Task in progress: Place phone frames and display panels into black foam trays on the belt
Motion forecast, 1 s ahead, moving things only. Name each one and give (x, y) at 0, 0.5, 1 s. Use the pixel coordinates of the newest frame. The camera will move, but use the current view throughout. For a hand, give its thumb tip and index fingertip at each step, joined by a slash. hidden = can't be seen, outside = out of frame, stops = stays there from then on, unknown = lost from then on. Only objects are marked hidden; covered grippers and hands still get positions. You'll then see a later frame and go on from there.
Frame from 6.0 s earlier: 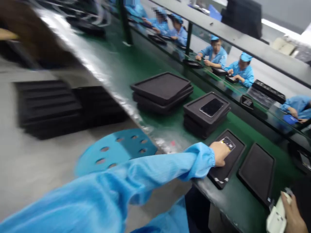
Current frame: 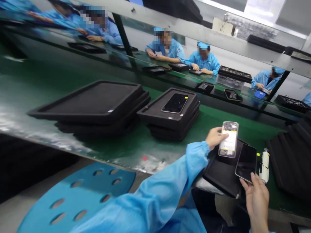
phone with black screen and yellow tab: (246, 162) (227, 155) (227, 155)
phone frame with battery and yellow tab: (228, 139) (245, 168) outside
left hand: (232, 135)/(226, 130) (260, 166)/(262, 180) outside
right hand: (251, 173)/(251, 174) (276, 163)/(279, 154) outside

